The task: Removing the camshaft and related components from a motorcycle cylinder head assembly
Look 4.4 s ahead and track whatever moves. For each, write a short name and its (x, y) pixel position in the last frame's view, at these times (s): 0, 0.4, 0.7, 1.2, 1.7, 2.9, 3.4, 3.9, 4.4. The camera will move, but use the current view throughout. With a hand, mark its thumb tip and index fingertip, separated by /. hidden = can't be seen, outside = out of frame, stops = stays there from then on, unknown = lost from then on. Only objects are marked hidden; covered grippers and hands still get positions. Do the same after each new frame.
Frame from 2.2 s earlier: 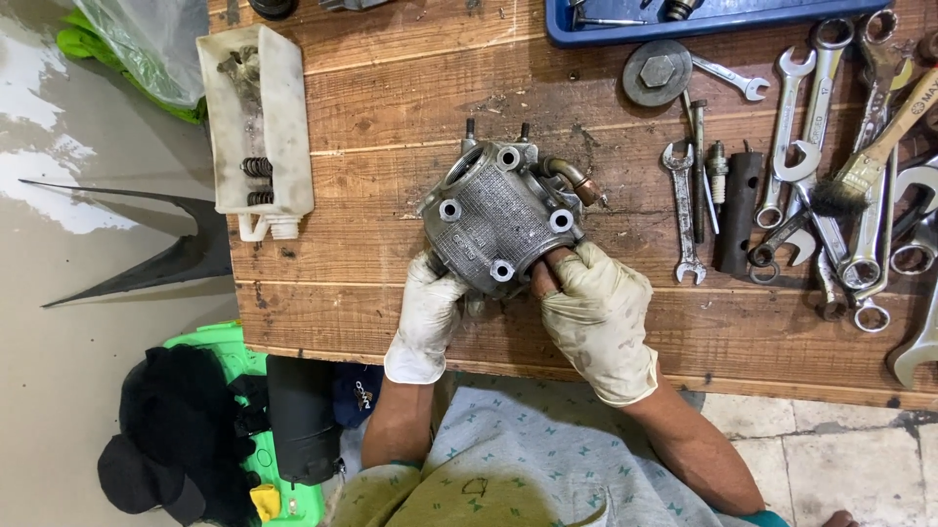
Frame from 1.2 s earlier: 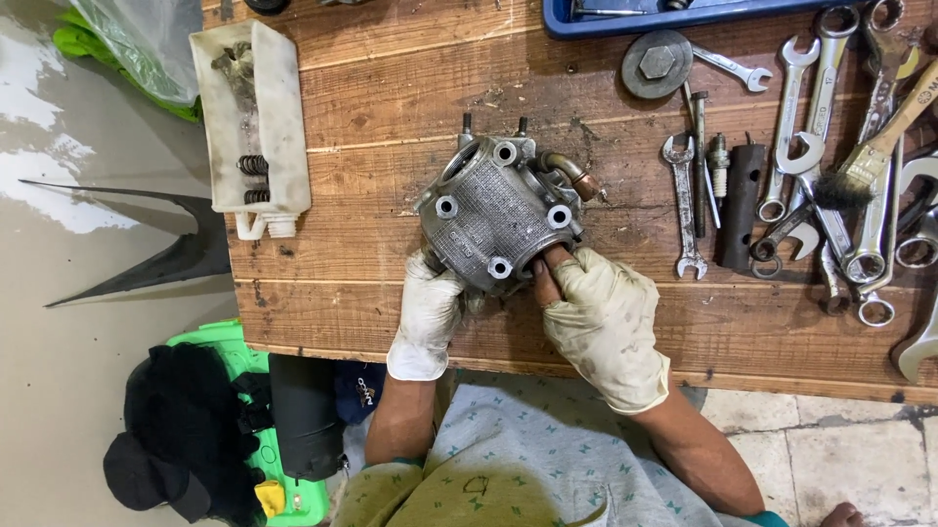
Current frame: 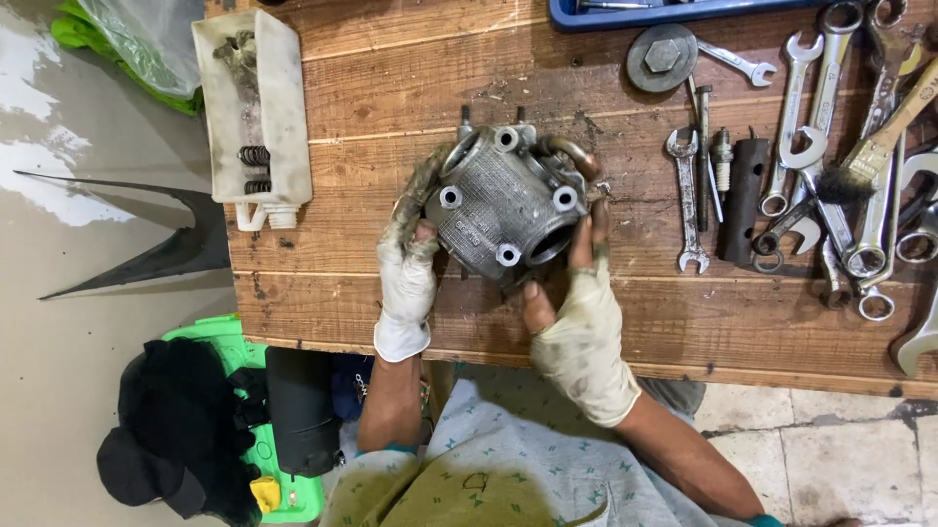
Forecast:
grey metal motorcycle cylinder head: (507, 202) (509, 205) (508, 201) (512, 203) (520, 170) (526, 152) (519, 148) (524, 171) (526, 173)
left hand: (432, 219)/(426, 168) (472, 272)/(425, 211) (494, 289)/(420, 172) (495, 284)/(461, 149) (498, 204)/(452, 118) (509, 205)/(479, 126) (503, 202)/(466, 107) (499, 216)/(460, 120) (504, 228)/(446, 111)
right hand: (531, 286)/(588, 212) (575, 219)/(584, 148) (576, 251)/(594, 183) (563, 264)/(593, 197) (597, 200)/(619, 146) (618, 259)/(626, 212) (601, 276)/(598, 251) (591, 279)/(586, 258) (597, 283)/(585, 259)

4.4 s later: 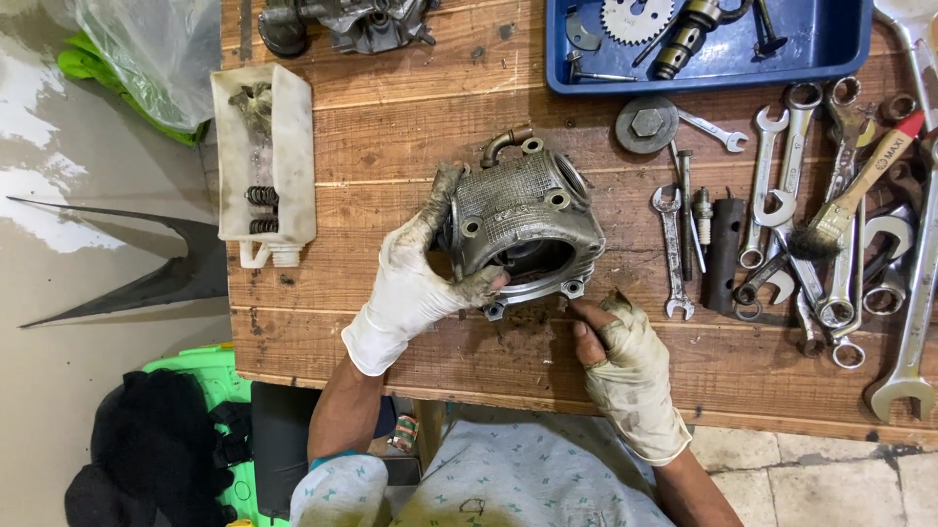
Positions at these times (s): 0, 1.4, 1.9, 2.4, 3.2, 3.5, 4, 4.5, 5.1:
grey metal motorcycle cylinder head: (525, 228) (524, 237) (524, 225) (522, 214) (515, 215) (514, 209) stops
left hand: (505, 278)/(452, 170) (496, 293)/(448, 182) (498, 271)/(451, 158) (492, 267)/(452, 147) (485, 272)/(452, 147) (487, 257)/(450, 141) (484, 245)/(449, 139) (489, 250)/(452, 138) (498, 231)/(473, 151)

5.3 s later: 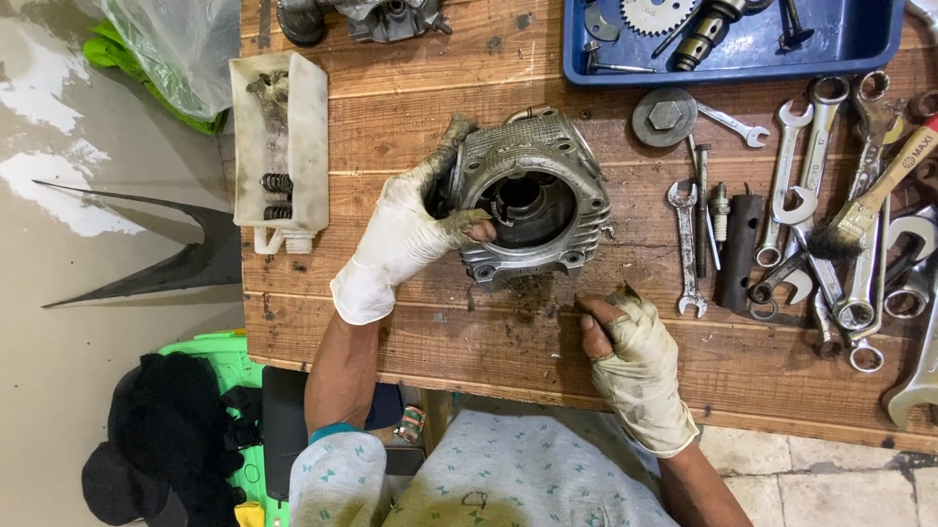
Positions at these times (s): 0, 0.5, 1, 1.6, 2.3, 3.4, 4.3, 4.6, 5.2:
grey metal motorcycle cylinder head: (531, 193) (535, 200) (532, 194) (521, 179) (520, 175) (521, 184) stops
left hand: (509, 220)/(486, 140) (509, 236)/(472, 129) (509, 203)/(483, 113) (488, 176)/(475, 100) (487, 168)/(475, 95) (487, 180)/(472, 101) (490, 189)/(481, 133) (490, 189)/(480, 144) (491, 192)/(480, 144)
right hand: (590, 317)/(584, 302) (611, 316)/(602, 299) (618, 175)/(614, 133) (585, 131)/(604, 166) (586, 115)/(598, 158) (586, 129)/(591, 156) (576, 136)/(570, 152) (571, 138)/(567, 147) (575, 140)/(567, 143)

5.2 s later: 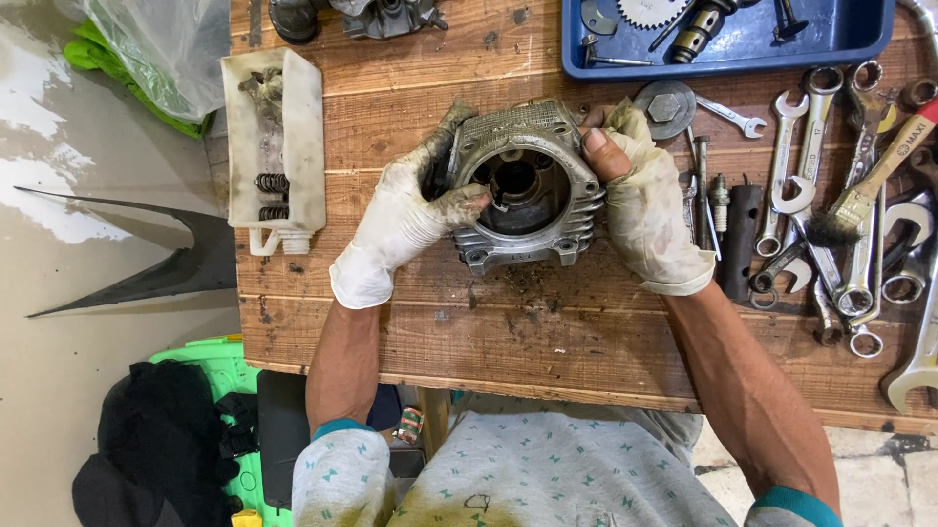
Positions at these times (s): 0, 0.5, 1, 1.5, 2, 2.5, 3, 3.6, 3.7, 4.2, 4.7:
left hand: (495, 185)/(484, 136) (498, 186)/(476, 115) (495, 212)/(457, 114) (488, 214)/(467, 101) (487, 213)/(476, 104) stops

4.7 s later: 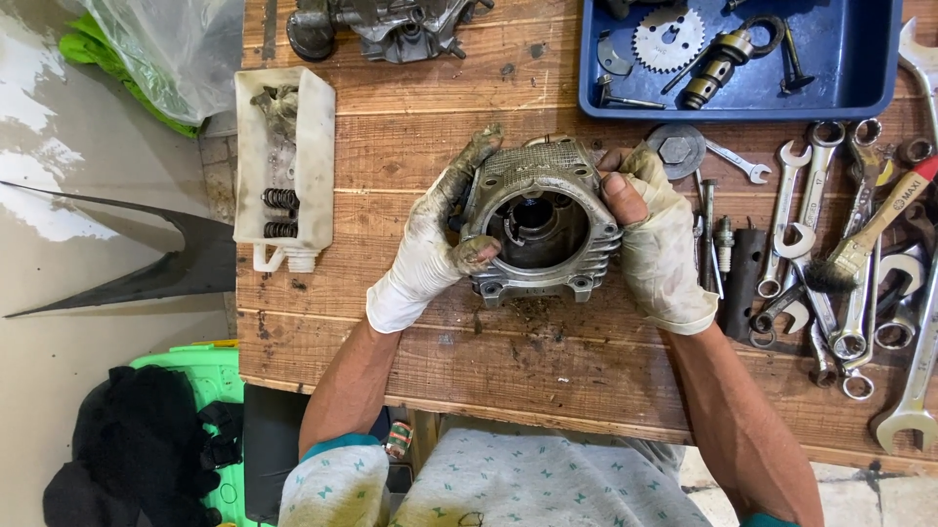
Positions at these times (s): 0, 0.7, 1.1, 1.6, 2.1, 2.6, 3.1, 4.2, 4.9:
grey metal motorcycle cylinder head: (541, 220) (541, 221) (539, 222) (539, 221) (539, 213) (537, 172) (549, 212) (529, 209) (510, 192)
left hand: (509, 250)/(496, 143) (505, 251)/(493, 142) (491, 202)/(479, 136) (487, 183)/(480, 136) (479, 196)/(485, 141) (459, 159)/(475, 149) (456, 185)/(495, 176) (437, 183)/(472, 162) (420, 171)/(474, 147)
right hand: (599, 181)/(589, 185) (603, 186)/(588, 196) (604, 178)/(590, 195) (600, 180)/(590, 203) (609, 165)/(605, 188) (621, 138)/(608, 130) (633, 145)/(611, 178) (625, 213)/(584, 143) (566, 167)/(554, 120)

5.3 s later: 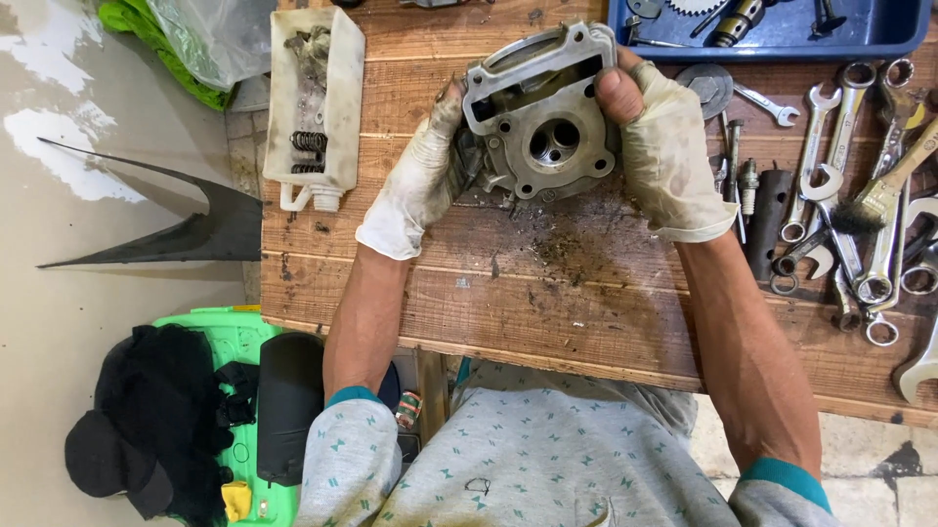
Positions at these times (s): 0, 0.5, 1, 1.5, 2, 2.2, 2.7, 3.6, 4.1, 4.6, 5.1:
grey metal motorcycle cylinder head: (539, 116) (535, 130) (522, 132) (513, 132) (512, 134) (506, 139) (514, 137) (525, 134) (529, 135) (526, 136) (517, 131)
left hand: (457, 93)/(488, 73) (462, 128)/(476, 92) (493, 135)/(476, 82) (480, 136)/(472, 86) (467, 150)/(456, 60) (467, 161)/(444, 56) (509, 158)/(486, 110) (556, 152)/(516, 75) (545, 141)/(506, 70) (531, 134)/(495, 78) (508, 101)/(486, 71)
right hand: (602, 74)/(591, 39) (592, 136)/(576, 89) (563, 148)/(592, 81) (548, 152)/(578, 81) (532, 171)/(570, 94) (521, 185)/(565, 104) (521, 183)/(566, 105) (526, 192)/(591, 96) (544, 190)/(602, 98) (649, 128)/(644, 79) (584, 165)/(574, 124)

